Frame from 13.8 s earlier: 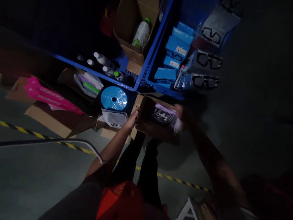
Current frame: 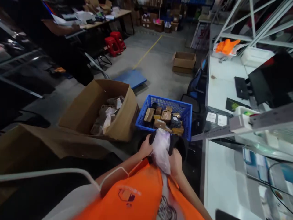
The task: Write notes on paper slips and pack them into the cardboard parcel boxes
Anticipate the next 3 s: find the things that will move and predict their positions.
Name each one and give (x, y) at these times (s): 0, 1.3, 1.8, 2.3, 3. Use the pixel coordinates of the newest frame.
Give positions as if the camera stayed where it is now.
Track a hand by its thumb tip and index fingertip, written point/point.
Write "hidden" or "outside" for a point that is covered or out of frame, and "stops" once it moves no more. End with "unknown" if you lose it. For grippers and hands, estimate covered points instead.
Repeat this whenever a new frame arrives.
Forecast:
bundle of black items with a translucent plastic bag: (162, 147) (152, 92) (151, 67) (157, 49) (178, 44)
left hand: (155, 143)/(152, 134) (149, 89)/(149, 86) (149, 62)/(152, 63) (155, 47)/(155, 46) (177, 42)/(176, 43)
right hand: (166, 149)/(167, 150) (154, 92)/(155, 95) (150, 68)/(153, 75) (158, 49)/(160, 52) (179, 43)/(181, 45)

